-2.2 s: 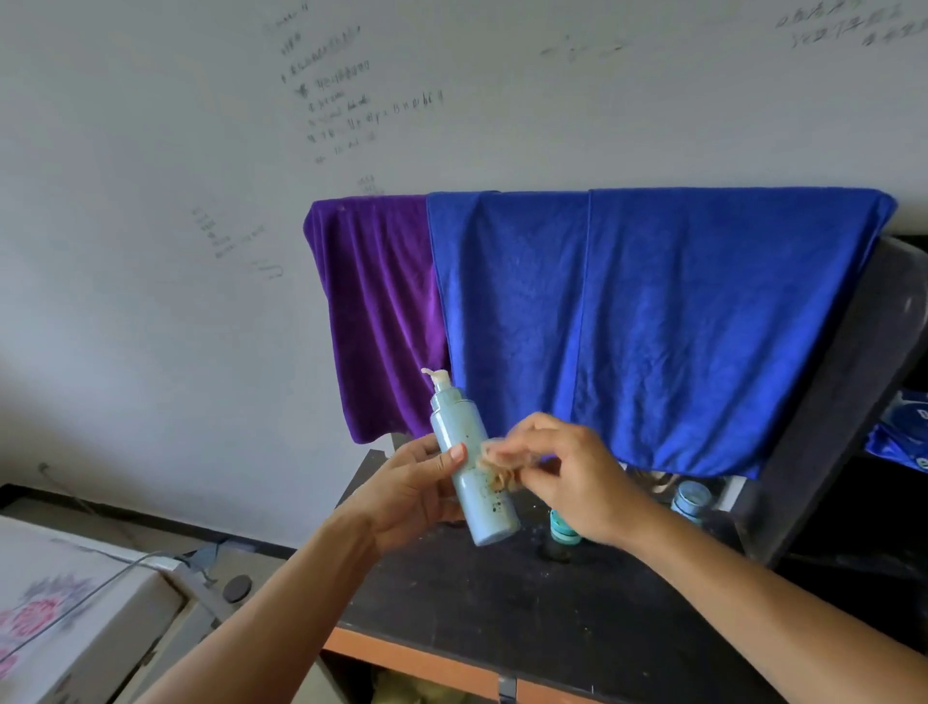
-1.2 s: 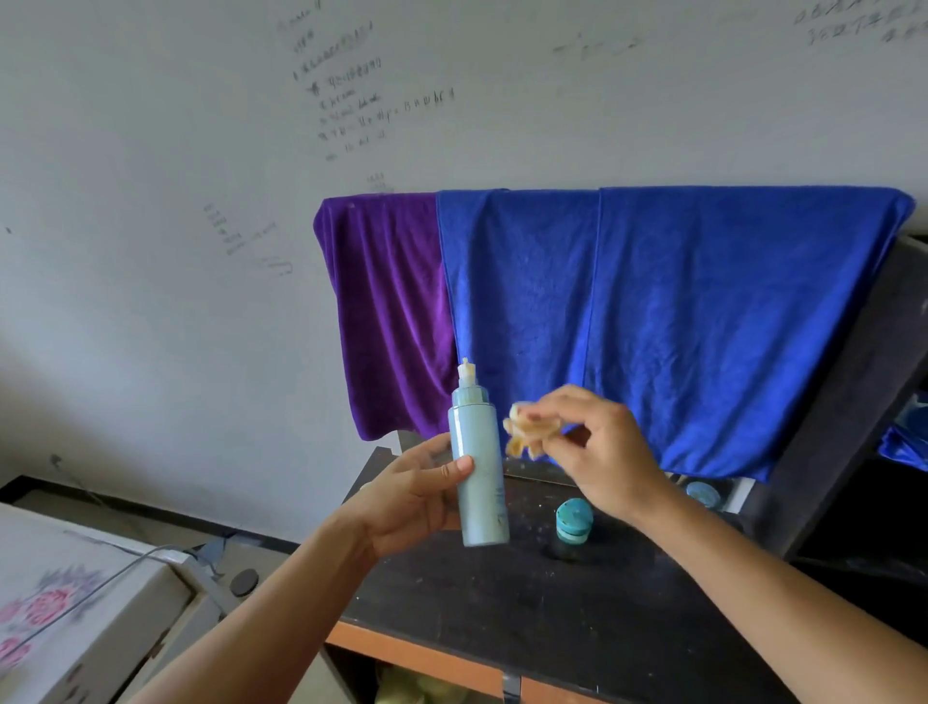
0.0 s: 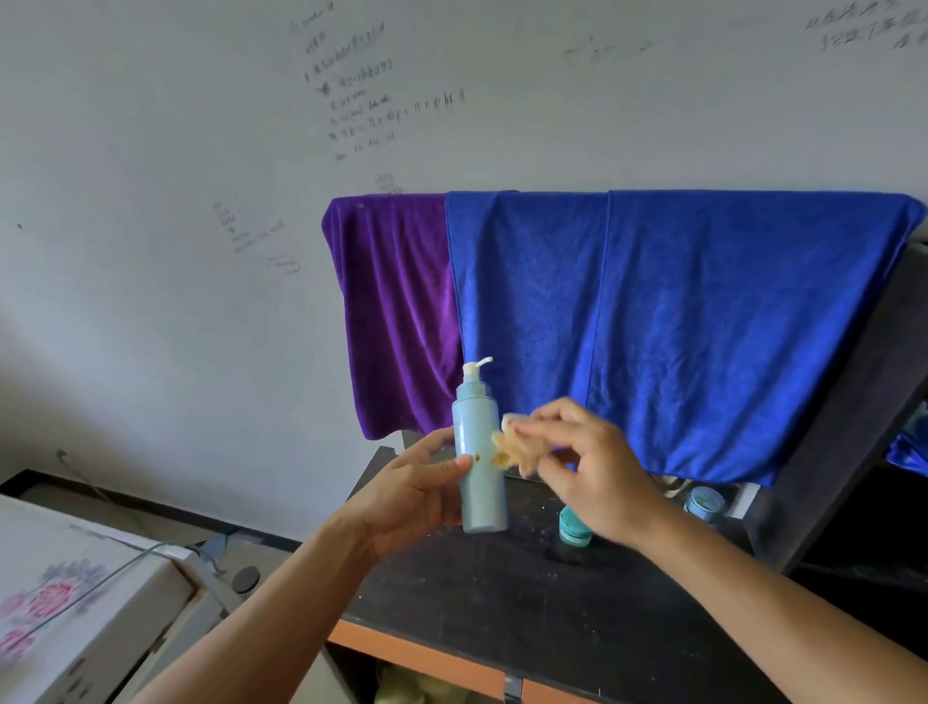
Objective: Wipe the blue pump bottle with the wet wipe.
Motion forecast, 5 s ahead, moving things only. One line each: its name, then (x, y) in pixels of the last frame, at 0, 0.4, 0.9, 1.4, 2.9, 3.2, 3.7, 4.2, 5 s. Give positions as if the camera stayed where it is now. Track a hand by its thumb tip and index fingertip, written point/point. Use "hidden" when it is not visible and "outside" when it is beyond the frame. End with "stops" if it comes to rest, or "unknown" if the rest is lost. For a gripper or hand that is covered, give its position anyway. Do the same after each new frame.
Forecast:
light blue pump bottle: (478, 454) (464, 446) (460, 445) (487, 456) (491, 459) (476, 459) (470, 457) (494, 457) (445, 452)
stained white wet wipe: (516, 446) (502, 521) (499, 491) (523, 401) (494, 434) (514, 458) (497, 453) (502, 394) (499, 525)
left hand: (475, 464)/(488, 437) (472, 459)/(481, 438) (475, 447)/(470, 437) (493, 461)/(502, 445) (490, 464)/(510, 449) (487, 469)/(498, 451) (480, 449)/(485, 436) (485, 463)/(499, 432) (459, 447)/(466, 439)
right hand: (521, 452)/(503, 427) (499, 520)/(483, 500) (499, 498)/(484, 468) (524, 410)/(516, 378) (507, 438)/(483, 419) (514, 452)/(500, 441) (502, 458)/(486, 428) (506, 401)/(490, 377) (497, 518)/(478, 505)

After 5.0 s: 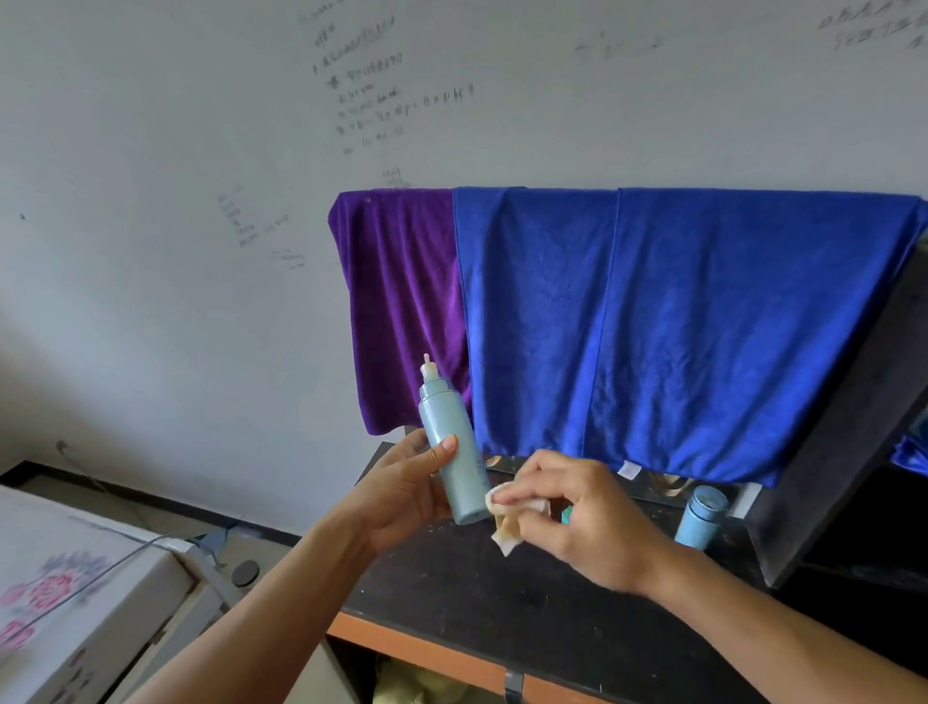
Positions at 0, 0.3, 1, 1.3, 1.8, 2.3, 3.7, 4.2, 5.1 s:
light blue pump bottle: (454, 447) (492, 464) (478, 452) (466, 458) (487, 465) (478, 459) (477, 433) (471, 464) (467, 468)
stained white wet wipe: (509, 520) (506, 413) (490, 432) (500, 470) (496, 411) (491, 416) (535, 439) (529, 445) (520, 420)
left hand: (469, 442)/(474, 434) (488, 446)/(507, 444) (489, 447)/(494, 431) (480, 451)/(484, 434) (483, 476)/(494, 435) (491, 459)/(493, 444) (478, 452)/(470, 443) (457, 474)/(462, 444) (482, 506)/(471, 463)
right hand: (507, 512)/(488, 499) (511, 418)/(497, 394) (494, 439)/(474, 419) (505, 469)/(486, 453) (499, 416)/(483, 392) (495, 419)/(480, 391) (505, 465)/(515, 427) (507, 471)/(506, 437) (539, 436)/(515, 412)

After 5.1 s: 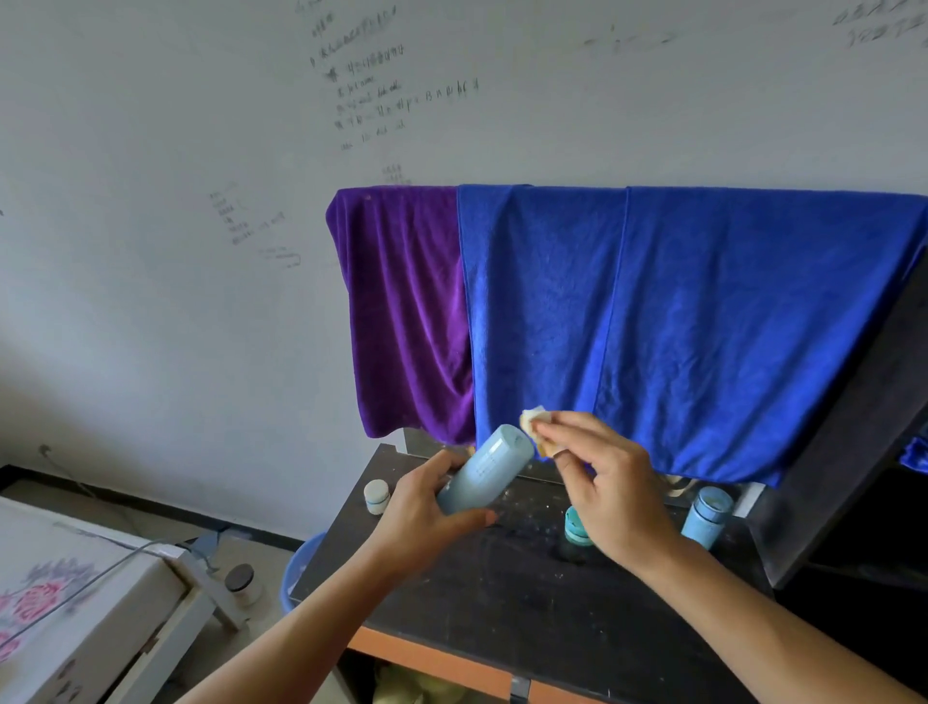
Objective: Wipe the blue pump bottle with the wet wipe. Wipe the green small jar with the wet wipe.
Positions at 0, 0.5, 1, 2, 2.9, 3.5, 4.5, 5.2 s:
light blue pump bottle: (478, 476) (446, 482) (458, 461) (479, 474) (490, 490) stops
stained white wet wipe: (536, 427) (483, 444) (481, 504) (542, 528) (562, 561) (669, 597) (714, 436) (726, 430)
small teal-green jar: (577, 528) (577, 528) (577, 528) (577, 528) (577, 528) (585, 524) (673, 477) (692, 470)
left hand: (496, 515)/(483, 471) (456, 504)/(451, 462) (444, 465)/(460, 429) (496, 481)/(481, 459) (489, 531)/(478, 519) (600, 542)/(573, 510) (690, 503)/(672, 459) (722, 501)/(700, 445)
right hand: (556, 443)/(531, 419) (510, 453)/(474, 437) (478, 474)/(476, 472) (539, 512)/(536, 517) (562, 550)/(563, 549) (668, 587)/(664, 584) (735, 445)/(708, 433) (752, 444)/(719, 429)

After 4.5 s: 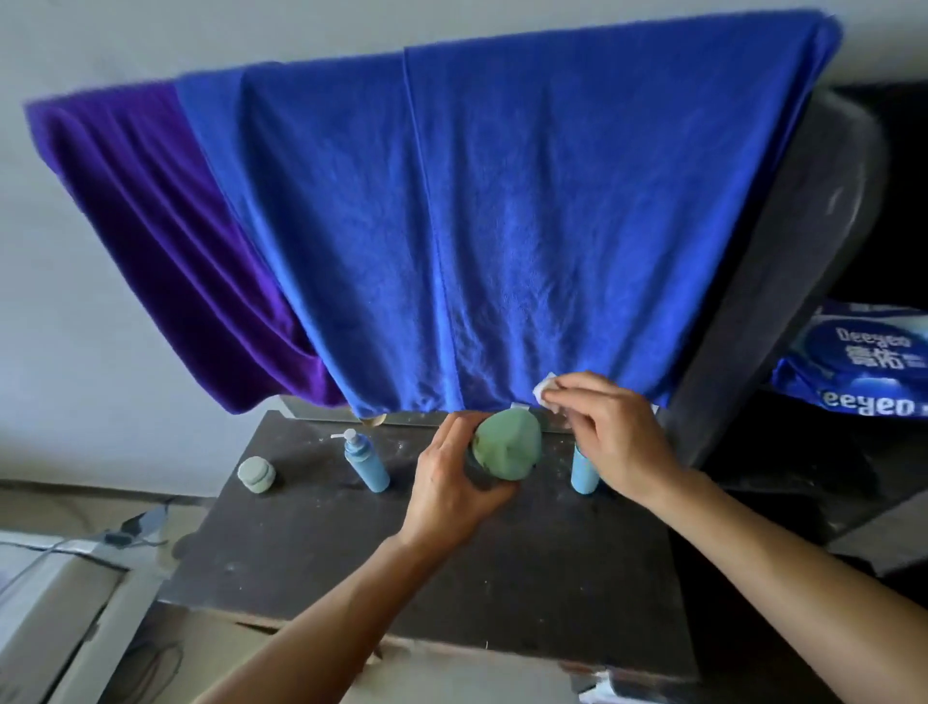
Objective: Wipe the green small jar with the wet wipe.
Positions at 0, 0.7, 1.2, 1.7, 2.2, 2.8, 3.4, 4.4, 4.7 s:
stained white wet wipe: (547, 392) (492, 422) (538, 411) (544, 435) (583, 431) (559, 361) (503, 376) (487, 396) (491, 370)
small teal-green jar: (505, 446) (479, 470) (499, 436) (521, 463) (501, 446) (485, 418) (478, 407) (445, 403) (454, 409)
left hand: (519, 477)/(497, 428) (510, 501)/(485, 432) (548, 458)/(501, 418) (558, 509)/(538, 435) (529, 486)/(491, 395) (514, 459)/(494, 401) (519, 422)/(510, 388) (470, 433)/(462, 370) (474, 423)/(468, 388)
right hand: (568, 402)/(542, 389) (522, 438)/(484, 419) (557, 425)/(525, 408) (584, 455)/(539, 446) (613, 435)/(576, 430) (593, 377)/(555, 357) (542, 409)/(496, 375) (531, 414)/(486, 408) (528, 386)/(484, 369)

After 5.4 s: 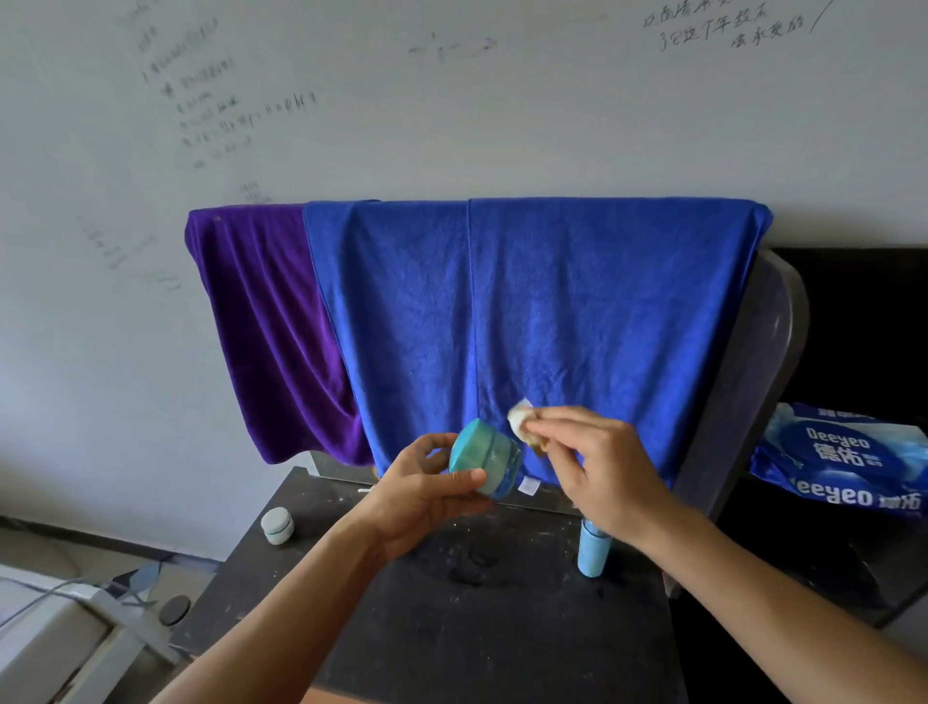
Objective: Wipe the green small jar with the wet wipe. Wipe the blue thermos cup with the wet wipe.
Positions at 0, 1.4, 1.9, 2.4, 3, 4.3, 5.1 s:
stained white wet wipe: (523, 422) (532, 451) (537, 442) (541, 434) (490, 465) (607, 571) (605, 610)
small teal-green jar: (487, 459) (465, 449) (469, 463) (493, 470) (477, 480) (500, 550) (493, 555)
left hand: (486, 483)/(478, 450) (444, 419)/(480, 447) (485, 477)/(493, 451) (512, 515)/(492, 433) (499, 498)/(474, 423) (514, 573)/(496, 521) (499, 566)/(491, 530)
right hand: (552, 436)/(523, 425) (550, 463)/(530, 450) (553, 448)/(538, 432) (560, 440)/(541, 423) (524, 471)/(492, 469) (616, 566)/(590, 557) (615, 609)/(594, 587)

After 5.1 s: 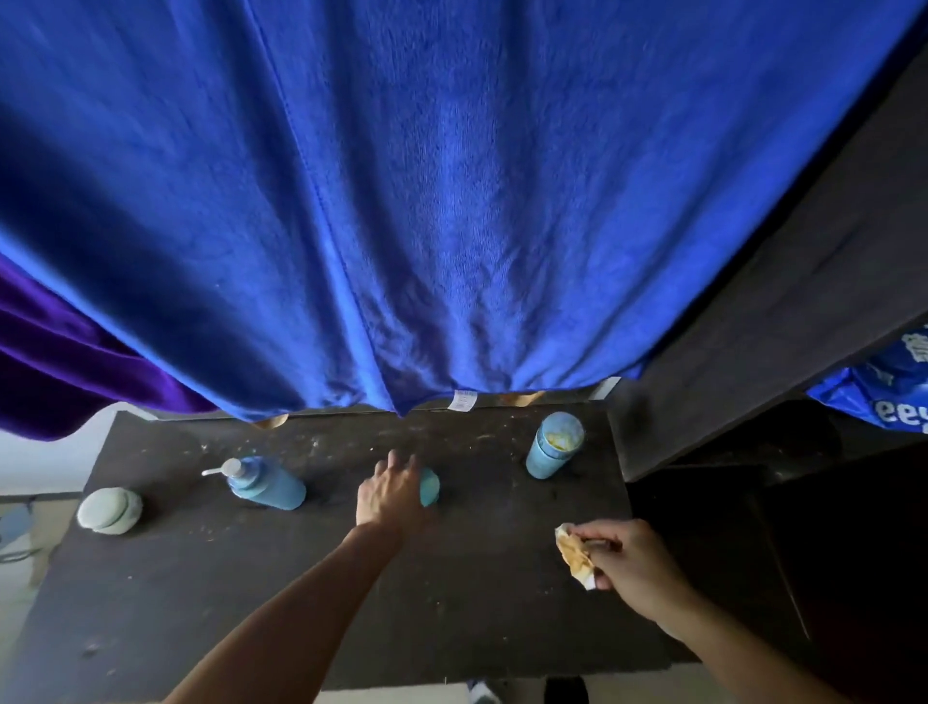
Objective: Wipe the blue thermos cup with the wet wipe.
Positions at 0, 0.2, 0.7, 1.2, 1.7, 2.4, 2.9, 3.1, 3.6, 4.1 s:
stained white wet wipe: (576, 554) (579, 546) (649, 586) (634, 424) (833, 476) (832, 565) (859, 657) (807, 530) outside (826, 568)
blue thermos cup: (554, 444) (554, 444) (553, 448) (572, 454) (670, 499) (668, 592) (664, 645) (645, 613) (630, 575) (590, 564)
left hand: (437, 503)/(419, 457) (469, 485)/(453, 436) (559, 476)/(542, 448) (577, 480)/(566, 425) (726, 564)/(689, 524) (779, 694)/(700, 686) outside/(684, 677) outside/(697, 654) (707, 683)/(630, 640) (558, 682)/(600, 616)
right hand: (587, 548)/(561, 530) (595, 547)/(569, 522) (653, 572)/(650, 572) (661, 439)/(642, 418) (870, 492)/(842, 465) (873, 560)/(853, 550) (920, 677)/(848, 694) (850, 511)/(828, 538) outside (854, 540)/(807, 560)

